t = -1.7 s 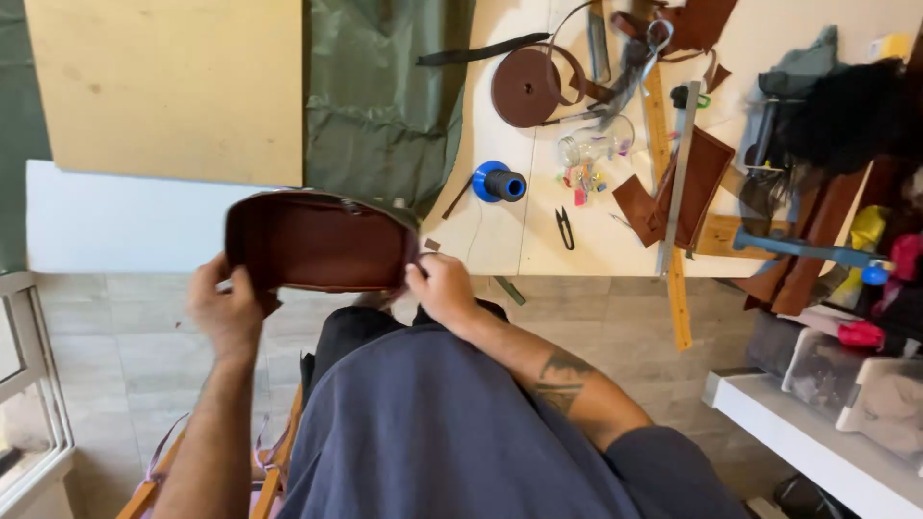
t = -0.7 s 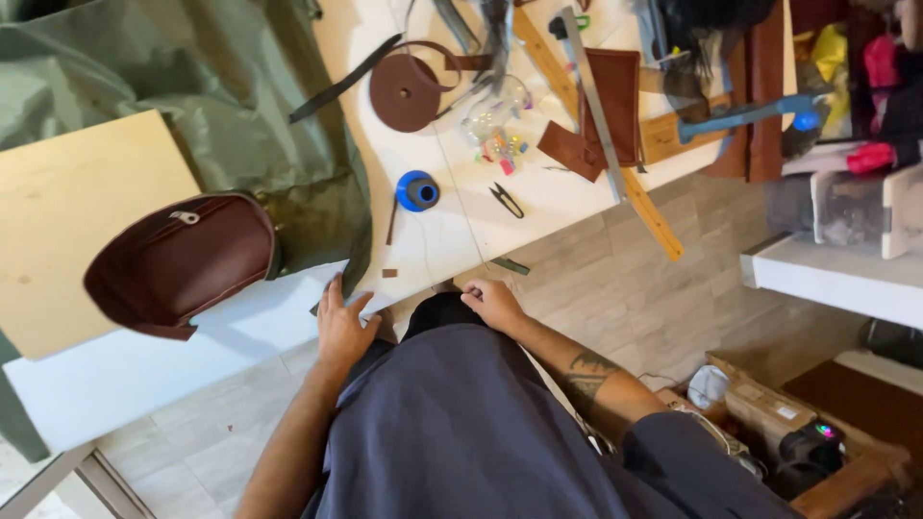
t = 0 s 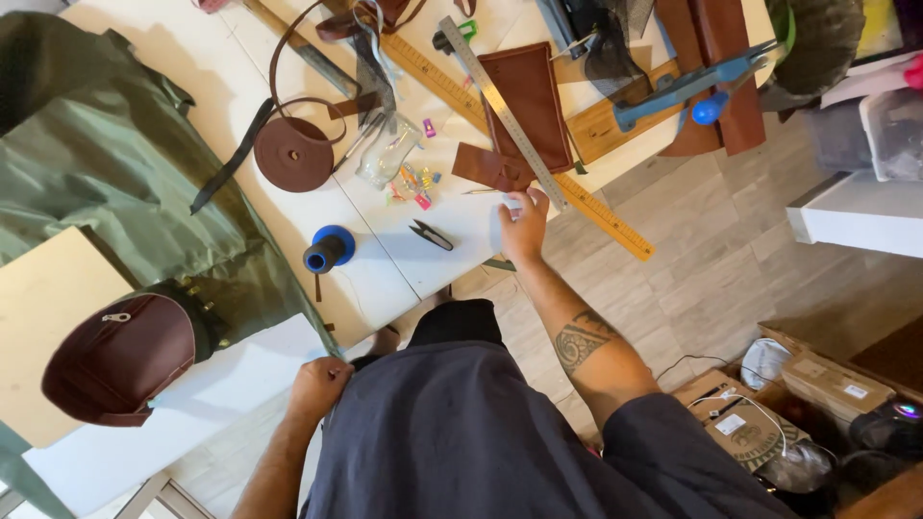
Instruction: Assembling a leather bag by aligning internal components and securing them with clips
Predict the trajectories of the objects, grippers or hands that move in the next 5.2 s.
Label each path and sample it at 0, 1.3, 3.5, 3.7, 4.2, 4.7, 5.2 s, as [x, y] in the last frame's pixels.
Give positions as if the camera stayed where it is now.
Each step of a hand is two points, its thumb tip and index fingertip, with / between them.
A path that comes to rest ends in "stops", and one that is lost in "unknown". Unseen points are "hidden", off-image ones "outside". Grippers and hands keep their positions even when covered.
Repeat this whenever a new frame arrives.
reddish leather piece with rectangular cutout: [490, 169] [233, 316] hidden [196, 205] stops
left hand: [354, 367]/[349, 367] outside/[247, 474] outside outside outside outside [164, 456]/[174, 433]

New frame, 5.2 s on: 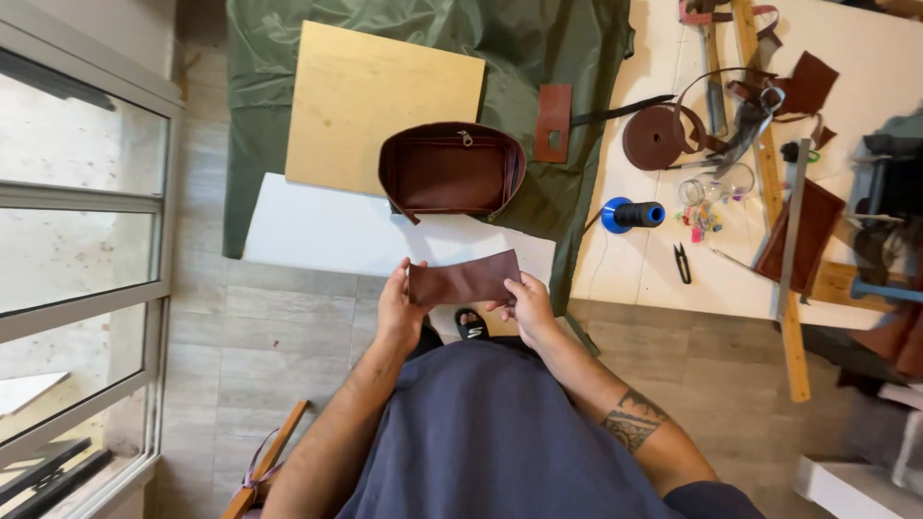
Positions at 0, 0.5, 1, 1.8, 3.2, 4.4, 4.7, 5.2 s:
brown leather panel with green backing: [463, 280] [449, 160] [477, 139] [456, 138] [458, 129] [459, 110] [460, 113] [469, 108]
left hand: [402, 271]/[407, 260] [419, 253]/[409, 232] [418, 246]/[410, 233] [415, 252]/[408, 239] [413, 243]/[407, 228] [411, 222]/[400, 204] [411, 227]/[396, 207] [412, 231]/[398, 210]
right hand: [504, 281]/[498, 278] [497, 248]/[494, 244] [500, 251]/[500, 245] [497, 248]/[502, 246] [501, 251]/[501, 245] [504, 243]/[503, 236] [504, 243]/[502, 237] [502, 231]/[502, 225]

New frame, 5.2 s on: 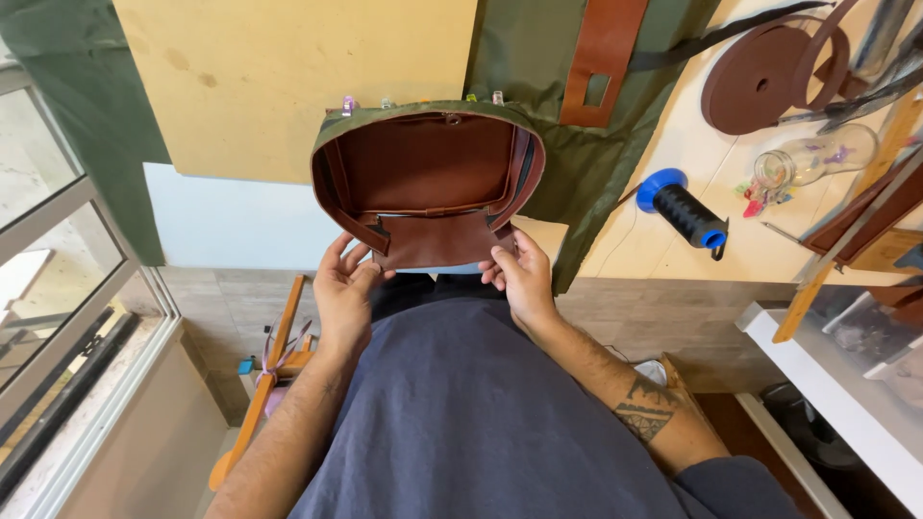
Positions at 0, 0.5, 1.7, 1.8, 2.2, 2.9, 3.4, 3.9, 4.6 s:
brown leather panel with green backing: [441, 241] [441, 241] [441, 241] [440, 240] [441, 239] [439, 245] [441, 244] [441, 252] [442, 267]
left hand: [375, 269]/[353, 230] [376, 268]/[351, 234] [372, 267]/[347, 234] [371, 267]/[346, 235] [371, 265]/[345, 232] [371, 271]/[346, 236] [373, 272]/[350, 236] [379, 280]/[363, 248] [375, 299]/[382, 270]
right hand: [496, 249]/[496, 229] [499, 246]/[501, 221] [492, 253]/[499, 224] [493, 251]/[499, 224] [494, 252]/[500, 224] [494, 260]/[501, 232] [495, 260]/[509, 227] [491, 273]/[494, 248] [514, 277]/[495, 262]

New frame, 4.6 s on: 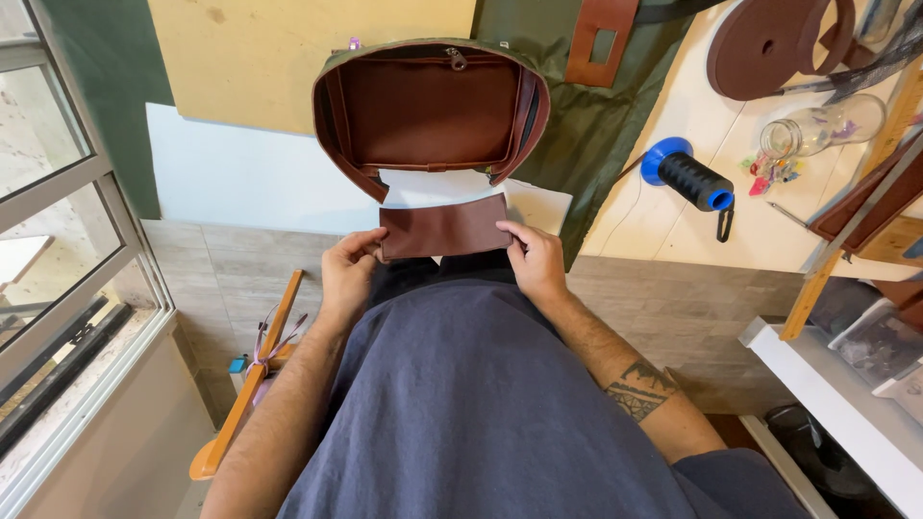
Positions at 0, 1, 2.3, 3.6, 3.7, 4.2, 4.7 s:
brown leather panel with green backing: [444, 229] [451, 214] [438, 202] [443, 203] stops
left hand: [375, 261]/[384, 230] [376, 225]/[385, 220] [365, 208]/[370, 206] stops
right hand: [517, 243]/[498, 225] [523, 228]/[511, 213] [503, 215]/[502, 204] [510, 221]/[510, 211] [510, 222]/[510, 212] [509, 224]/[510, 217] [519, 226]/[511, 219]

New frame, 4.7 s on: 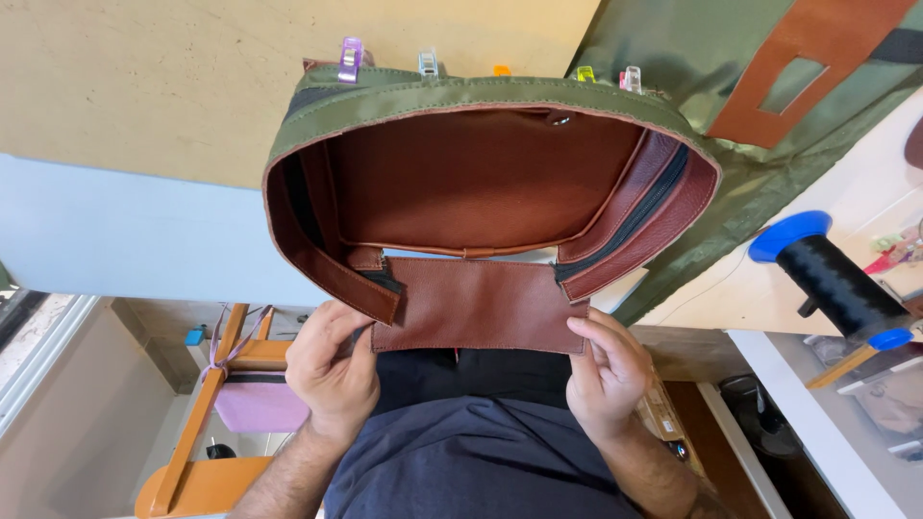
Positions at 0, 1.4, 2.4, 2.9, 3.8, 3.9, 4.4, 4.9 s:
brown leather panel with green backing: [479, 306] [471, 299] [471, 299] [472, 298] [472, 276] [469, 274] outside outside
left hand: [362, 316]/[374, 316] [354, 295]/[354, 312] [359, 293]/[354, 312] [349, 296]/[350, 310] [369, 289]/[364, 299] [370, 288]/[369, 294] [465, 487]/[542, 478] outside
right hand: [582, 330]/[574, 323] [582, 302]/[581, 309] [573, 299]/[590, 308] [588, 304]/[593, 305] [546, 295]/[558, 284] [544, 293]/[556, 286] outside outside

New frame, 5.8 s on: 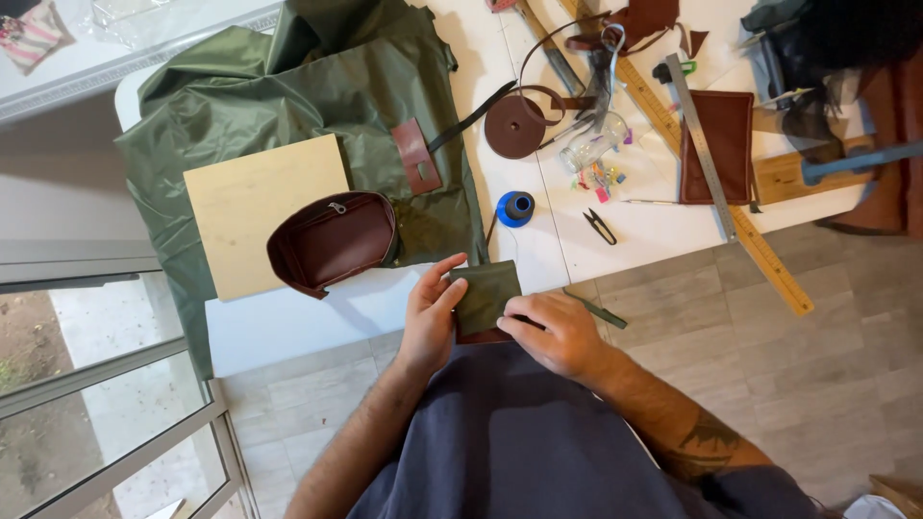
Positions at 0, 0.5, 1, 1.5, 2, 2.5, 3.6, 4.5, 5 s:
brown leather panel with green backing: [485, 300] [404, 366] [427, 364] [413, 357] [456, 360] [460, 378] [428, 408] [406, 367] [436, 349]
left hand: [459, 284]/[460, 259] [392, 337]/[393, 309] [380, 367]/[378, 334] [404, 342]/[414, 324] [444, 353]/[458, 327] [431, 364]/[457, 353] [411, 377]/[416, 390] [401, 382]/[400, 367] [421, 381]/[384, 306]
right hand: [503, 325]/[499, 324] [434, 378]/[414, 367] [466, 357]/[459, 354] [441, 368]/[439, 367] [479, 330]/[481, 332] [488, 349]/[497, 343] [444, 397]/[453, 385] [469, 354]/[476, 359] [459, 356]/[459, 354]

